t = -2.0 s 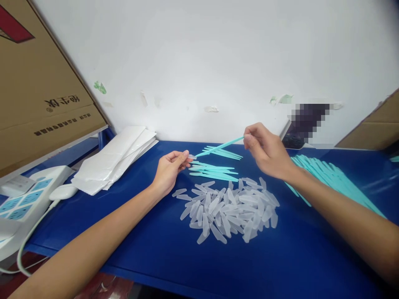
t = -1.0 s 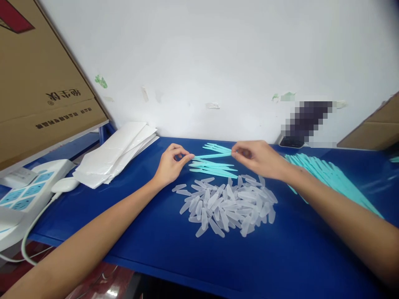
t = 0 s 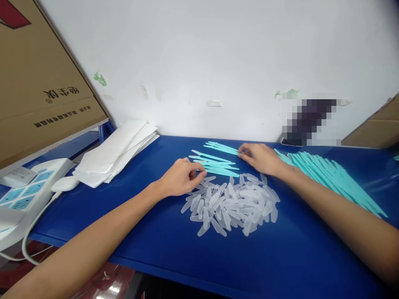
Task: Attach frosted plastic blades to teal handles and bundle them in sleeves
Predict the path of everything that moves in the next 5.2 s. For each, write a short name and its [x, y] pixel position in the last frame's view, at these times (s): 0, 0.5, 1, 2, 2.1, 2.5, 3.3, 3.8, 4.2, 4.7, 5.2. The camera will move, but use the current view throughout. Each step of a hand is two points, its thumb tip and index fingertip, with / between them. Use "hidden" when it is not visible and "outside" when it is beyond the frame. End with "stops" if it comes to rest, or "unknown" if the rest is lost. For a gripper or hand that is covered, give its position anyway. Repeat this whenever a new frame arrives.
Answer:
teal plastic handle: hidden hidden [222, 151] [218, 148] [217, 149] [215, 148] [213, 155] [214, 156] hidden hidden hidden
frosted plastic blade: [209, 179] [207, 178] [204, 177] [197, 163] [193, 149] [188, 148] [193, 154] hidden hidden hidden hidden
teal plastic handle: hidden hidden hidden hidden hidden hidden hidden [223, 148] [224, 147] [217, 143] [215, 148]
frosted plastic blade: hidden hidden hidden hidden hidden hidden hidden hidden [212, 186] [192, 148] [189, 151]
left hand: [205, 173]/[204, 178] [207, 177]/[207, 179] [201, 177]/[208, 176] [199, 164]/[198, 163] [193, 151]/[189, 150] [190, 148]/[185, 150] [192, 154]/[192, 154] [184, 154]/[193, 150] [212, 188]/[218, 187] [193, 149]/[193, 146] [188, 144]/[191, 150]
right hand: [240, 155]/[240, 154] [241, 154]/[240, 155] [242, 159]/[242, 161] [240, 149]/[241, 154] [240, 148]/[241, 153] [240, 148]/[241, 152] [235, 154]/[233, 156] [241, 153]/[240, 154] [243, 152]/[242, 154] [241, 144]/[243, 148] [242, 145]/[240, 146]

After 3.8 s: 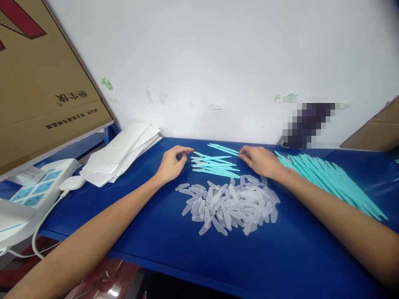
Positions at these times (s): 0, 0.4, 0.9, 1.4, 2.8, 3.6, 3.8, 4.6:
teal plastic handle: [224, 150] [225, 149] [218, 145] [217, 149] hidden hidden hidden hidden
frosted plastic blade: hidden [214, 187] [194, 149] [191, 153] hidden hidden hidden hidden
teal plastic handle: hidden hidden [228, 149] [228, 149] [228, 149] [226, 156] [225, 146] [217, 148]
frosted plastic blade: hidden hidden hidden hidden [201, 184] [189, 153] [190, 152] [191, 149]
left hand: [187, 156]/[195, 152] [213, 189]/[219, 187] [195, 150]/[196, 148] [191, 146]/[193, 151] [202, 184]/[205, 183] [188, 150]/[193, 147] stops
right hand: [242, 155]/[241, 156] [244, 154]/[243, 156] [242, 146]/[244, 150] [242, 147]/[241, 148] [247, 155]/[249, 157] [250, 157]/[247, 160] [249, 158]/[249, 161] [238, 150]/[237, 151]

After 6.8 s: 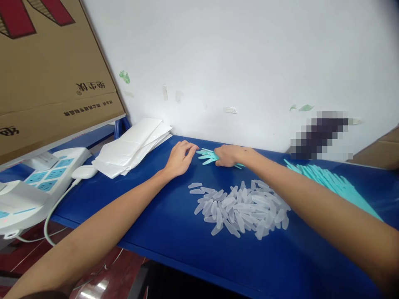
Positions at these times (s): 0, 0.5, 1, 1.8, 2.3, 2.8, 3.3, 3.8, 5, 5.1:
bundle of teal handles with blades: [219, 158] [274, 139] [284, 142] [280, 145] [278, 147] [277, 145] [277, 149] [270, 148] [292, 130] [282, 132]
long white sleeve: [132, 142] [132, 142] [132, 142] [132, 142] [132, 142] [132, 142] [132, 142] [132, 142] [123, 112] [101, 82]
left hand: [196, 146]/[200, 151] [198, 148]/[201, 154] [201, 151]/[202, 156] [311, 130]/[301, 134] [318, 139]/[313, 131] [334, 132]/[311, 142] [327, 134]/[301, 148] [290, 125]/[294, 133] [136, 121]/[109, 103] [112, 103]/[105, 94]
right hand: [216, 165]/[217, 161] [253, 136]/[263, 144] [267, 135]/[272, 146] [260, 143]/[269, 151] [258, 146]/[263, 149] [260, 145]/[264, 145] [257, 148]/[261, 154] [250, 150]/[262, 158] [262, 136]/[280, 150] [255, 141]/[274, 154]

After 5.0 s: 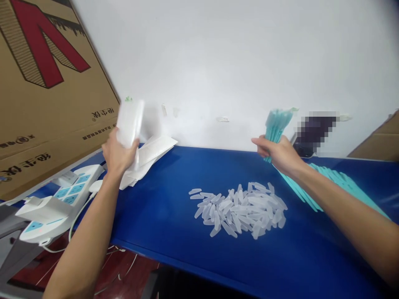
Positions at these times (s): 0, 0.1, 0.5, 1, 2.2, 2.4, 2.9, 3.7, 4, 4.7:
bundle of teal handles with blades: [274, 135] [264, 138] [225, 188] [254, 188] hidden hidden hidden hidden hidden hidden
long white sleeve: [129, 133] [110, 114] [145, 167] [175, 195] [234, 195] [259, 181] [322, 183] [394, 186] stops
bunch of bare teal handles: hidden hidden hidden hidden hidden hidden hidden [314, 187] [308, 186] [247, 167]
left hand: [140, 139]/[118, 127] [119, 129]/[114, 120] [163, 164]/[169, 156] [178, 183]/[192, 166] [227, 173]/[245, 159] [252, 163]/[276, 152] [317, 145]/[351, 181] [201, 156]/[201, 162] [200, 157]/[201, 163] [197, 154]/[199, 160]
right hand: [249, 142]/[266, 153] [242, 147]/[260, 158] [245, 191]/[248, 199] [264, 202]/[270, 196] [260, 161]/[243, 143] [275, 134]/[269, 132] unknown

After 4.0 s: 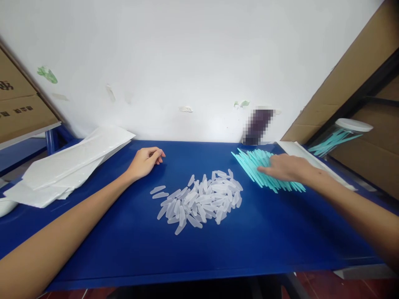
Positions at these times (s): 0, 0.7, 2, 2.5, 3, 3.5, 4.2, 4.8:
bunch of bare teal handles: [257, 169] [210, 158] [192, 162] stops
left hand: [162, 151]/[164, 158] [159, 148]/[162, 155] [179, 164]/[182, 155] [175, 160]/[178, 150] [177, 168]/[183, 165] [179, 170]/[182, 168] [179, 167]/[179, 165] [179, 167]/[184, 160]
right hand: [257, 166]/[272, 172] [215, 163]/[221, 164] [205, 146]/[202, 149] [200, 148]/[198, 147] [195, 162]/[194, 155] [196, 159]/[196, 155] [197, 163]/[192, 154] [198, 158]/[197, 152]

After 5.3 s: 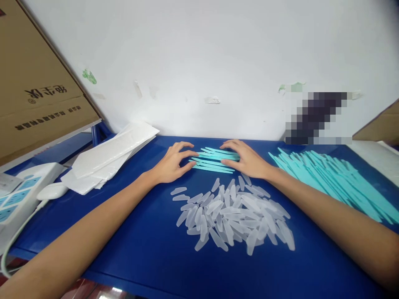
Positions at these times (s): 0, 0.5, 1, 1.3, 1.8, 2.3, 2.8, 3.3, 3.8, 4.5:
left hand: [195, 163]/[198, 157] [192, 162]/[196, 159] [196, 165]/[200, 158] [194, 164]/[200, 160] [194, 167]/[200, 162] [201, 163]/[203, 152] [197, 168]/[203, 157] [198, 161]/[201, 150] [199, 161]/[201, 147] [192, 154]/[196, 153]
right hand: [222, 160]/[219, 150] [221, 165]/[219, 152] [224, 158]/[221, 155] [226, 155]/[224, 155] [226, 156]/[225, 157] [228, 152]/[227, 156] [229, 152]/[229, 156] [226, 157]/[227, 159] [227, 154]/[225, 154] [231, 148]/[232, 152]

